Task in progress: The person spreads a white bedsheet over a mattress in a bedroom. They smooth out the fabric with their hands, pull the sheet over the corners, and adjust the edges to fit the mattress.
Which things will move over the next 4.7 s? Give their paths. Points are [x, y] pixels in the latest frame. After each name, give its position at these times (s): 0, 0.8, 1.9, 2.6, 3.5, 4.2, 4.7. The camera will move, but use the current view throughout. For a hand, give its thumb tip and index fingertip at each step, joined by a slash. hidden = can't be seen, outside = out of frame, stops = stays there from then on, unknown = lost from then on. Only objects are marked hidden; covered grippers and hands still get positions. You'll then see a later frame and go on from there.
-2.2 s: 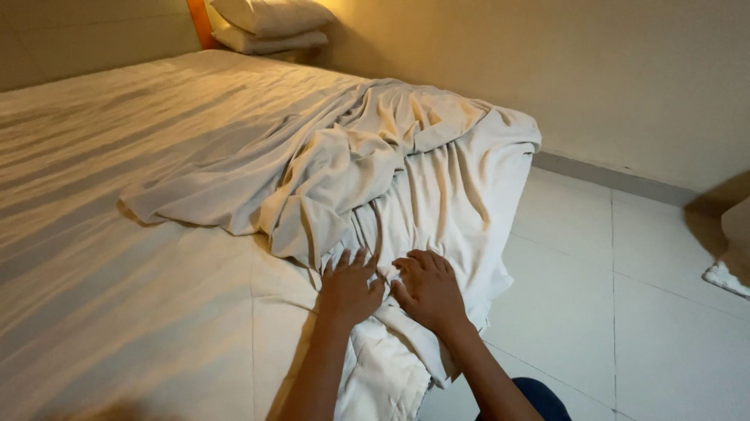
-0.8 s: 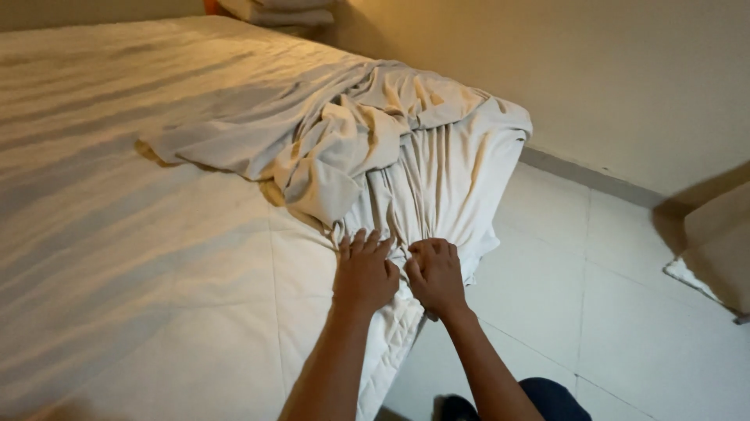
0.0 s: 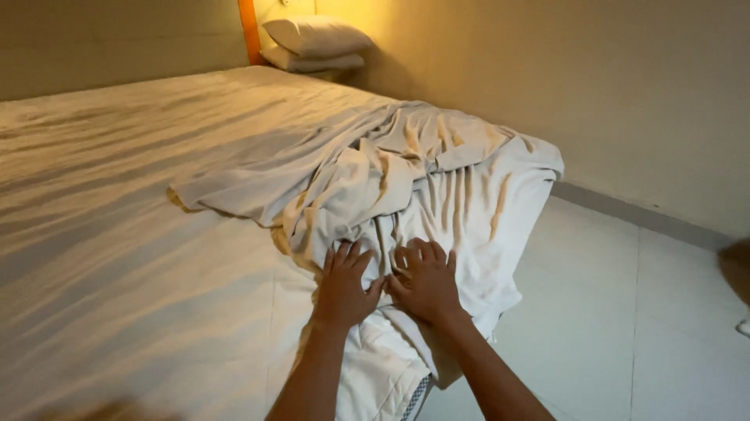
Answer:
white bedsheet: [396, 189] [384, 193] [386, 189] [379, 189] [376, 191] [356, 195] [354, 197]
left hand: [380, 280]/[370, 251] [366, 281]/[362, 270] [365, 284]/[360, 258] [372, 277]/[371, 248] [373, 295]/[365, 275] [337, 252]/[334, 237] [325, 258]/[313, 239]
right hand: [392, 280]/[401, 251] [382, 288]/[392, 259] [379, 291]/[393, 259] [390, 276]/[401, 248] [393, 301]/[398, 268] [365, 248]/[370, 222] [336, 251]/[336, 235]

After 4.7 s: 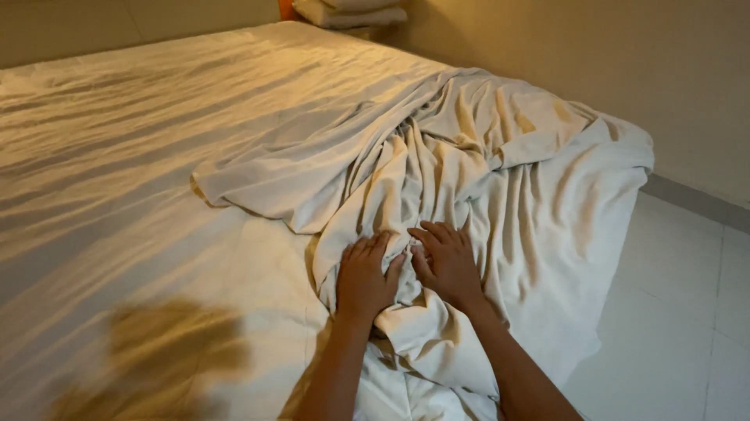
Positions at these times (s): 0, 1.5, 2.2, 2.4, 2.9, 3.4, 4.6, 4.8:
white bedsheet: [439, 187] [441, 201] [456, 197] [463, 196] [469, 197] [478, 196] [469, 180] [472, 183]
left hand: [401, 257]/[387, 233] [345, 264]/[342, 248] [449, 347]/[434, 279] [444, 327]/[442, 286] [425, 324]/[450, 308] [433, 322]/[450, 299] [464, 182]/[468, 160] [462, 182]/[468, 162]
right hand: [415, 250]/[414, 231] [350, 266]/[348, 231] [458, 284]/[462, 267] [464, 302]/[472, 279] [457, 316]/[464, 288] [470, 313]/[463, 293] [491, 166]/[489, 159] [484, 170]/[478, 165]

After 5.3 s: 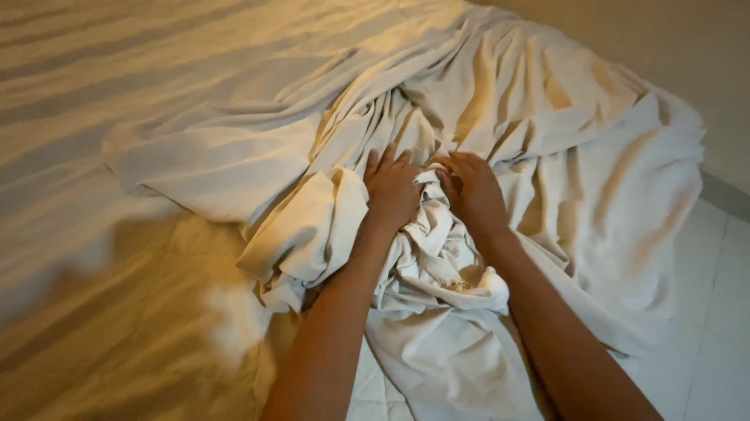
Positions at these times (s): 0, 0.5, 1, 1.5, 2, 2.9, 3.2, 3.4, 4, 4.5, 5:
white bedsheet: [428, 175] [438, 180] [463, 149] [461, 147] [459, 158] [444, 237] [435, 248] [425, 257] [459, 241] [459, 216] [439, 206]
left hand: [421, 187]/[422, 170] [424, 209]/[413, 174] [426, 219]/[402, 165] [419, 197]/[399, 161] [414, 197]/[412, 172] [249, 326]/[245, 298] [200, 341]/[206, 306] [208, 336]/[214, 307] [353, 340]/[330, 297] [393, 328]/[369, 294] [380, 299]/[372, 280]
right hand: [438, 173]/[442, 158] [454, 193]/[438, 172] [428, 233]/[453, 194] [436, 223]/[447, 194] [441, 221]/[443, 192] [273, 380]/[258, 335] outside/[193, 379] outside/[194, 377] [374, 350]/[415, 290] [429, 326]/[433, 268] [427, 311]/[433, 261]

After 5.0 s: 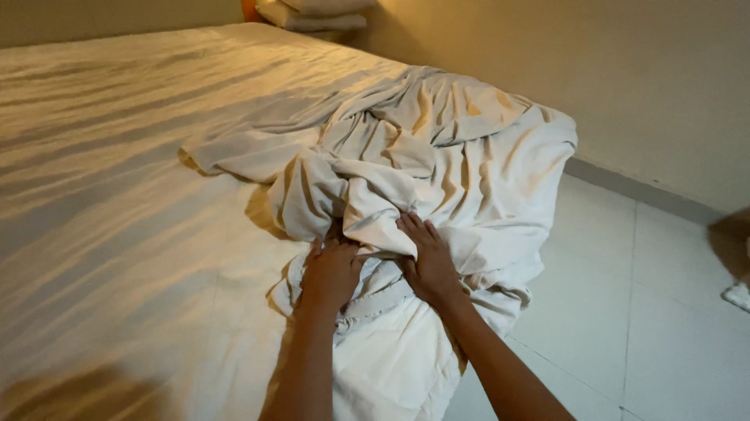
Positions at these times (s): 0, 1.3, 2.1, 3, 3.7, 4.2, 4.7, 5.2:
white bedsheet: [398, 181] [428, 201] [457, 190] [467, 189] [452, 174] [399, 193] [381, 221] [384, 230]
left hand: [366, 255]/[358, 246] [338, 285]/[335, 255] [334, 328]/[325, 291] [330, 347]/[321, 302] [318, 133]/[309, 106] [202, 177]/[198, 165] [152, 264]/[154, 287] [179, 286]/[160, 289]
right hand: [400, 255]/[399, 218] [385, 308]/[392, 247] [395, 314]/[393, 271] [389, 326]/[380, 284] [362, 124]/[366, 82] [248, 176]/[238, 130] [199, 241]/[187, 211] [209, 268]/[201, 242]

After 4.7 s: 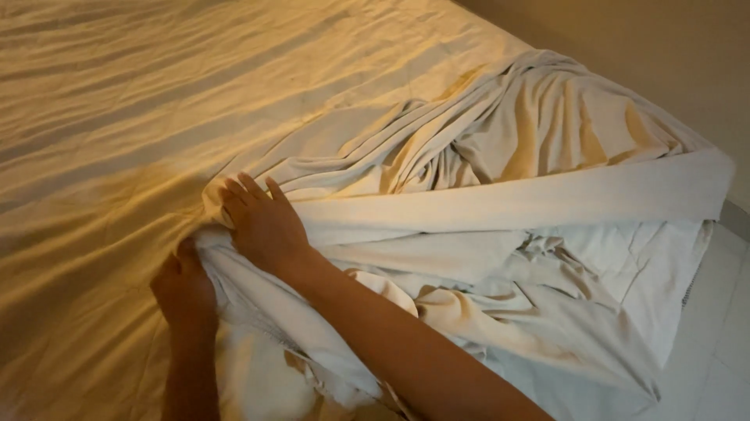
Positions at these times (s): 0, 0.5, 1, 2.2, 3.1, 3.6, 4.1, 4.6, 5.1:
white bedsheet: [451, 228] [452, 236] [482, 228] [478, 199] [437, 207] [433, 208] [441, 201] [432, 201] [440, 207]
left hand: [187, 243]/[191, 262] [215, 269]/[197, 264] [349, 207]/[328, 181] [510, 219]/[505, 201] [226, 230]/[224, 219] [276, 213]/[257, 203] [437, 208]/[427, 178] [419, 223]/[418, 194] [421, 233]/[421, 205]
right hand: [235, 230]/[223, 192] [247, 253]/[240, 221] [377, 213]/[382, 181] [531, 216]/[529, 194] [285, 233]/[275, 211] [321, 217]/[319, 192] [453, 211]/[457, 180] [449, 215]/[452, 190] [457, 230]/[457, 196]

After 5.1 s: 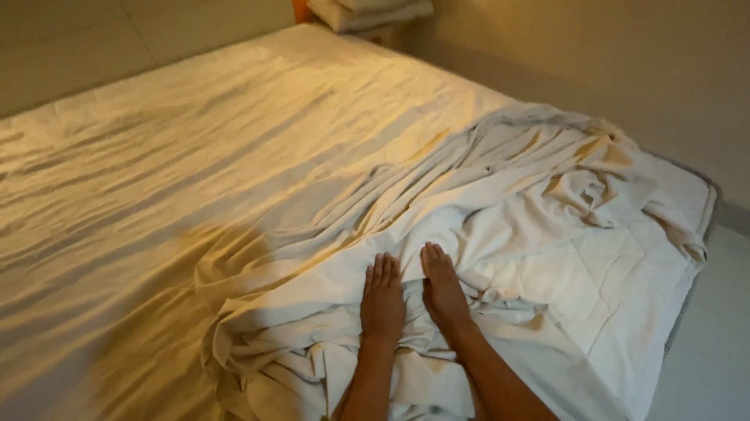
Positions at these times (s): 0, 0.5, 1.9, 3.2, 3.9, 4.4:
white bedsheet: [410, 257] [384, 257] [390, 251] [313, 277] [374, 313] [413, 320]
left hand: [395, 284]/[393, 257] [262, 263]/[250, 243] [392, 270]/[387, 245] outside [305, 300]/[287, 279] [402, 321]/[387, 299]
right hand: [429, 278]/[423, 246] [293, 246]/[295, 217] [432, 251]/[436, 220] [93, 366]/[83, 322] [308, 301]/[313, 256] [427, 305]/[421, 279]

